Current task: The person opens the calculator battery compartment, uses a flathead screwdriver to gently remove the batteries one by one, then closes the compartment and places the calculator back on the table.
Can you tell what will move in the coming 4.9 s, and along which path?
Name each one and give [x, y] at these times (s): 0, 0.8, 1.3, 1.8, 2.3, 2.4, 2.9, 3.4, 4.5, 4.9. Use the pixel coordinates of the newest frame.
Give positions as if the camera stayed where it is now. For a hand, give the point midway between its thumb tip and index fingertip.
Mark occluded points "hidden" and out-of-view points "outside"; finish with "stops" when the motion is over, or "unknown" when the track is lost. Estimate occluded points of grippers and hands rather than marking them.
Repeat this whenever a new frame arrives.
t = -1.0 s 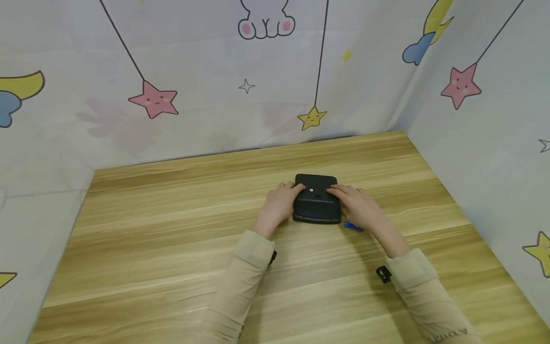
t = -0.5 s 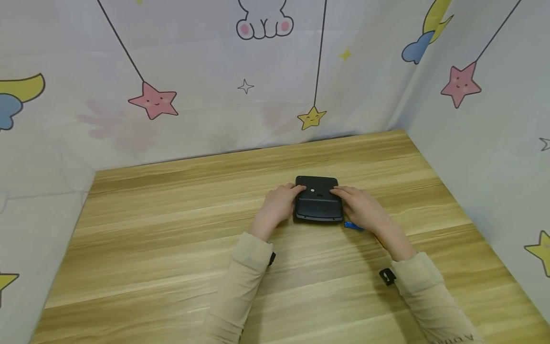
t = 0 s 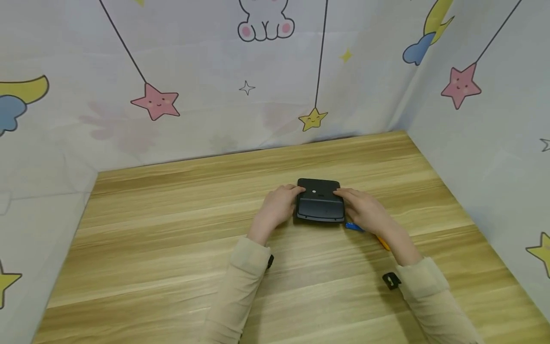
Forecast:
left hand: [295, 195] [294, 193] [295, 189] [295, 185] [295, 182] [295, 182] [292, 181] [292, 181] [293, 185] [292, 185]

